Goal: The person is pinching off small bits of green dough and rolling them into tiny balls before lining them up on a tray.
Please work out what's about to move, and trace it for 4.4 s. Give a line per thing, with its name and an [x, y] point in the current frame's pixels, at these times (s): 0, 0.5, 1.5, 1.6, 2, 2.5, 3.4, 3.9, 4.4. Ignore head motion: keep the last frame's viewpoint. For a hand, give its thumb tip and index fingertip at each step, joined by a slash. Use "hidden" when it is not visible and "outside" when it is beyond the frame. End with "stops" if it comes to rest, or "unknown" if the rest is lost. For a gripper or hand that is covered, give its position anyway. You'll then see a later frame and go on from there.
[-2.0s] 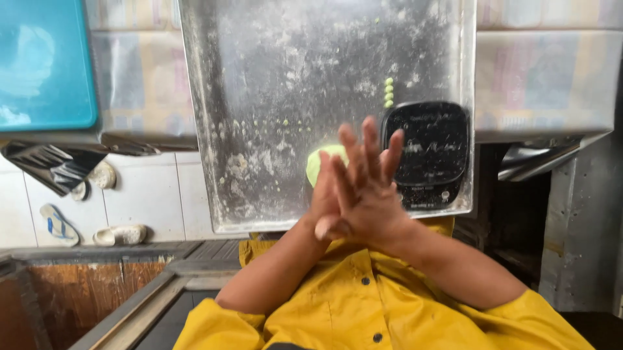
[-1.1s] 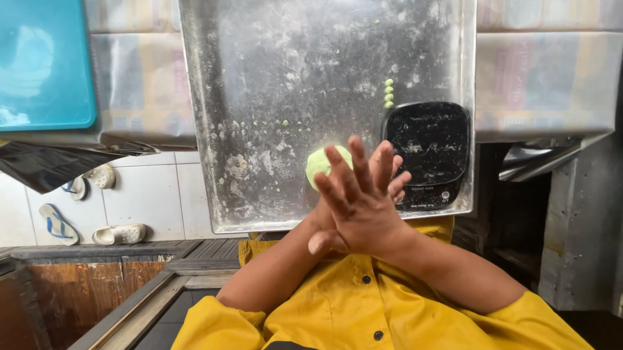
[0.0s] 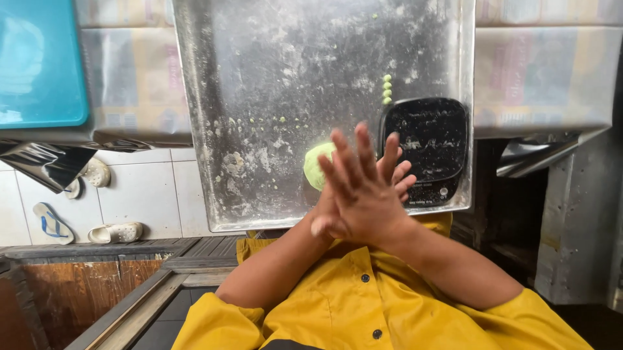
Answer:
tiny green dough ball: [361, 188] [367, 179] [395, 67] [391, 68] stops
left hand: [315, 220]/[323, 150] [318, 151]/[393, 150] [354, 180]/[407, 187] [355, 182]/[407, 189] [358, 183]/[406, 189] [360, 183]/[405, 188] [362, 185]/[405, 189] [343, 179]/[384, 174] [350, 187]/[349, 141]
right hand: [354, 206]/[368, 126] [407, 165]/[394, 160] [403, 70]/[399, 66] [401, 69]/[396, 66] [396, 70]/[388, 70] [401, 70]/[388, 73] [400, 71]/[388, 73] [403, 69]/[393, 67] [353, 175]/[351, 160]

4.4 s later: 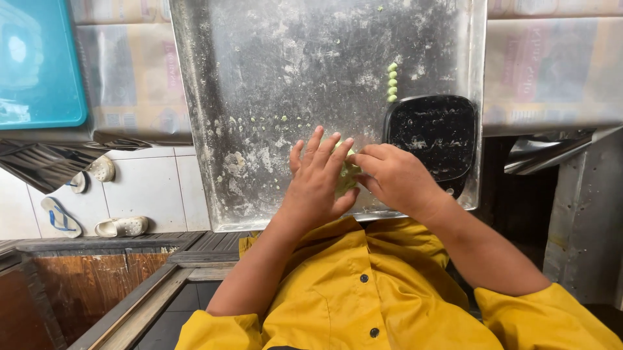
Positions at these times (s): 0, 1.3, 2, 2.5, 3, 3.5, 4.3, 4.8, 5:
tiny green dough ball: hidden [354, 161] [411, 140] [403, 142] [356, 171] hidden hidden hidden hidden
left hand: [352, 189]/[350, 142] [357, 172]/[350, 154] [361, 175]/[352, 147] [372, 171]/[374, 149] [356, 176]/[369, 155] [331, 190]/[385, 167] [373, 148]/[409, 161] [316, 187]/[375, 148] [300, 191]/[360, 132]
right hand: [355, 176]/[353, 161] [364, 166]/[356, 158] [411, 147]/[416, 130] [415, 160]/[419, 123] [412, 166]/[421, 125] [333, 300]/[309, 211] [294, 202]/[335, 156] [347, 187]/[351, 119] [347, 147]/[365, 111]

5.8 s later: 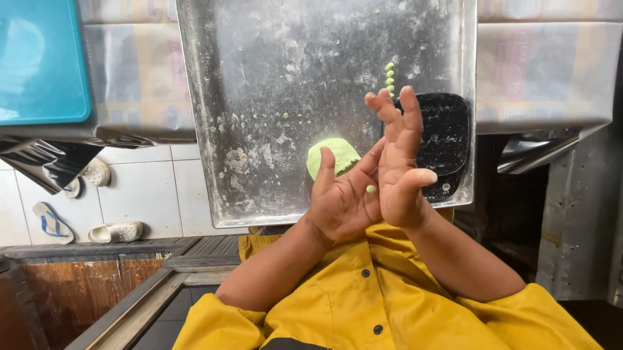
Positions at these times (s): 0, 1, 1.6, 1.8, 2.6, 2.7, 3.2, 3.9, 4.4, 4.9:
tiny green dough ball: [371, 189] [361, 201] hidden hidden hidden hidden [349, 196] [344, 193] [402, 75] [389, 62]
left hand: [319, 150]/[390, 141] [335, 152]/[408, 161] [310, 145]/[378, 131] [321, 147]/[394, 147] [322, 148]/[389, 137] [318, 168]/[375, 134] [312, 142]/[386, 137] [310, 142]/[378, 137] [329, 145]/[391, 152] [352, 163]/[407, 178]
right hand: [436, 188]/[409, 92] [452, 190]/[390, 113] [320, 274]/[305, 202] [334, 220]/[345, 143] [327, 213]/[335, 139] [313, 240]/[320, 159] [382, 175]/[368, 173] [343, 199]/[343, 187] [398, 82]/[405, 80] [397, 65]/[394, 58]

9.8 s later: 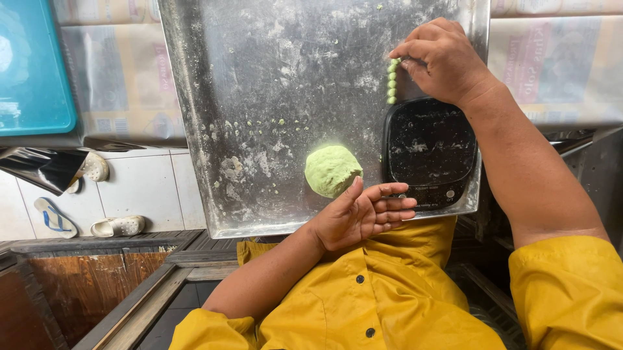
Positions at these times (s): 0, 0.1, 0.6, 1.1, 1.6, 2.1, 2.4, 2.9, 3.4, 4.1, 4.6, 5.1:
tiny green dough ball: hidden hidden hidden hidden hidden [360, 170] [359, 166] [372, 161] [385, 156] [387, 171] hidden hidden
left hand: [358, 176]/[406, 189] [358, 177]/[406, 189] [358, 176]/[404, 189] [361, 186]/[405, 196] [349, 189]/[346, 149] [356, 171]/[352, 162] [356, 171]/[351, 160] [354, 170]/[352, 158] [357, 174]/[354, 155] [380, 177]/[385, 159] [373, 212]/[398, 214] [308, 182]/[384, 168]
right hand: [408, 63]/[394, 58] [405, 64]/[393, 59] [404, 62]/[398, 58] [408, 51]/[399, 53] [353, 172]/[351, 157] [367, 177]/[364, 167] [363, 175]/[361, 159] [368, 171]/[358, 161] [382, 155]/[380, 151] [396, 167]/[393, 166] [371, 216]/[374, 150] [319, 296]/[295, 216]

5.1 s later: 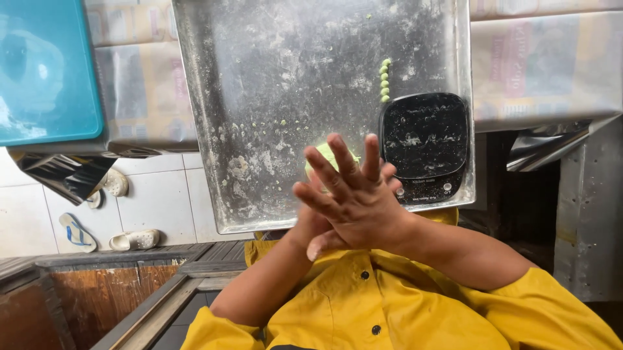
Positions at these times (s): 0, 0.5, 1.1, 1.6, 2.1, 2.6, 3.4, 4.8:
left hand: [304, 168]/[376, 156] [309, 158]/[377, 139] [296, 162]/[369, 148] [292, 152]/[361, 132] [294, 217]/[317, 160] [302, 149]/[357, 123] [320, 140]/[390, 129] [317, 180]/[353, 98]
right hand: [314, 271]/[289, 192] [309, 293]/[283, 233] [311, 227]/[324, 155] [321, 266]/[311, 177] [324, 251]/[320, 160] [311, 291]/[295, 220] [345, 244]/[329, 143] [305, 251]/[303, 166]

